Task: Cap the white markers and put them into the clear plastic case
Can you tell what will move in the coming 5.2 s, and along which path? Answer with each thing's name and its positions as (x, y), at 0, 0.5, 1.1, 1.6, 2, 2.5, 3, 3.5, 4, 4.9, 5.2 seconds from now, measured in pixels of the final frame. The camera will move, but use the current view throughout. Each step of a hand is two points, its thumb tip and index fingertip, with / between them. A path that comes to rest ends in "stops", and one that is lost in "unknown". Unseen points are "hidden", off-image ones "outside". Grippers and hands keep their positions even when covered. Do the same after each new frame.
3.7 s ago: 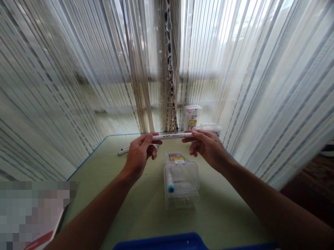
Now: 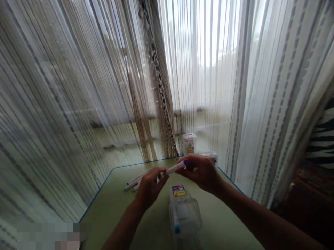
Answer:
white marker with purple cap: (175, 168) (154, 174) (160, 181) (159, 184) (160, 184) (160, 184) (160, 184) (160, 184) (160, 183) (164, 169) (166, 171)
left hand: (168, 177)/(169, 174) (161, 178)/(160, 177) (163, 180)/(164, 179) (164, 183)/(165, 181) (164, 184)/(165, 182) (164, 184)/(165, 182) (164, 184)/(165, 182) (164, 184)/(165, 182) (164, 183)/(166, 181) (163, 175)/(160, 167) (165, 179)/(163, 169)
right hand: (175, 171)/(179, 168) (150, 182)/(146, 177) (155, 187)/(156, 184) (149, 190)/(157, 187) (149, 191)/(157, 187) (149, 191)/(158, 186) (147, 192)/(158, 187) (148, 192)/(158, 187) (150, 192)/(160, 185) (165, 165)/(170, 173) (166, 165)/(170, 170)

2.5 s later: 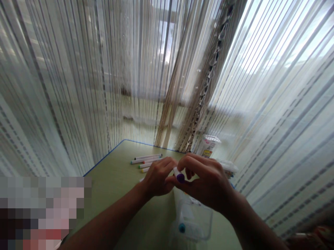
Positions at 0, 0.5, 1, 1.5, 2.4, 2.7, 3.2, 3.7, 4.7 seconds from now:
white marker with purple cap: (177, 174) (177, 174) (178, 174) (179, 172) (186, 160) (188, 163) (190, 163) (184, 152) (186, 151)
left hand: (178, 175)/(179, 173) (177, 174)/(179, 173) (177, 174)/(178, 173) (178, 174)/(179, 172) (187, 166)/(187, 157) (190, 171)/(194, 160) (190, 172)/(196, 160) (174, 152)/(175, 148) (167, 150)/(168, 148)
right hand: (171, 176)/(182, 176) (171, 177)/(182, 177) (171, 177)/(181, 177) (172, 179)/(183, 175) (185, 156)/(185, 167) (187, 157)/(187, 164) (191, 157)/(189, 162) (197, 154)/(196, 155) (202, 160)/(201, 154)

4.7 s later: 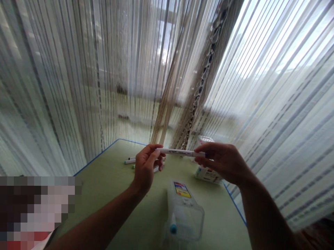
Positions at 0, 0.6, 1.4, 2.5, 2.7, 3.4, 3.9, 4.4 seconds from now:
white marker with purple cap: (180, 152) (180, 152) (182, 156) outside (204, 244) (186, 225) (181, 219) (181, 218)
left hand: (161, 150)/(162, 149) (161, 151)/(161, 149) (163, 149)/(166, 152) (170, 162)/(175, 168) (171, 164)/(175, 170) (171, 164)/(176, 170) (172, 165)/(176, 171) (170, 162)/(174, 167)
right hand: (195, 161)/(195, 155) (196, 161)/(195, 154) (197, 165)/(196, 157) outside outside (189, 241)/(180, 230) (184, 241)/(178, 223) outside/(179, 218)

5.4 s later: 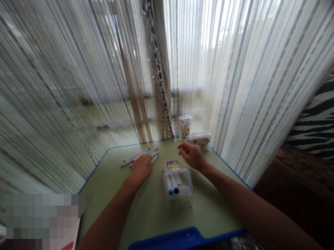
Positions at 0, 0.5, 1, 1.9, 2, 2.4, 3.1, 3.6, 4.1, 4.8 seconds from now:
white marker with dark green cap: (148, 162) (148, 138) (163, 144) (171, 143) stops
left hand: (151, 162)/(152, 163) (146, 136)/(146, 135) (160, 144)/(157, 143) (159, 144)/(160, 144) (160, 146)/(162, 144) (169, 151)/(168, 147) (163, 146)/(168, 145) (166, 147)/(165, 145) (156, 144)/(164, 143) (162, 148)/(164, 144)
right hand: (180, 149)/(178, 149) (184, 140)/(180, 144) (178, 145)/(177, 142) (183, 140)/(182, 141) (184, 140)/(182, 140) (181, 143)/(181, 140) (189, 135)/(181, 140) (182, 141)/(183, 141) (186, 136)/(182, 140) (185, 137)/(183, 140)

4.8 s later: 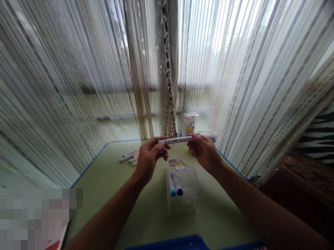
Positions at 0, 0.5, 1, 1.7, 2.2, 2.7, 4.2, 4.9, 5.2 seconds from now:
white marker with dark green cap: (177, 140) (180, 139) (179, 139) (198, 135) (174, 147) (181, 145) (175, 140) (176, 141) (177, 142)
left hand: (165, 143)/(168, 140) (170, 145)/(168, 140) (167, 142)/(167, 139) (166, 144)/(168, 140) (177, 150)/(174, 143) (172, 145)/(173, 145) (164, 139)/(165, 140) (167, 142)/(166, 142) (170, 144)/(167, 142)
right hand: (192, 134)/(189, 137) (188, 138)/(186, 136) (189, 140)/(186, 136) (199, 128)/(193, 132) (180, 149)/(177, 150) (185, 141)/(187, 145) (189, 136)/(185, 138) (187, 139)/(185, 139) (185, 142)/(185, 140)

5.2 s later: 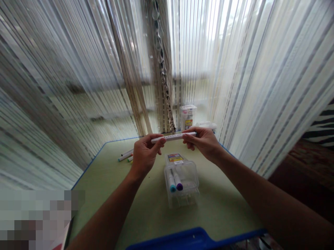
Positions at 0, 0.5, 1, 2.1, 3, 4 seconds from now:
left hand: (167, 139)/(164, 137) (163, 137)/(163, 135) (155, 134)/(160, 133) (161, 135)/(162, 136) (164, 138)/(162, 139) (157, 135)/(160, 134)
right hand: (182, 136)/(182, 134) (186, 131)/(183, 134) (190, 126)/(182, 129) (188, 128)/(183, 131) (184, 132)/(182, 134) (190, 126)/(183, 130)

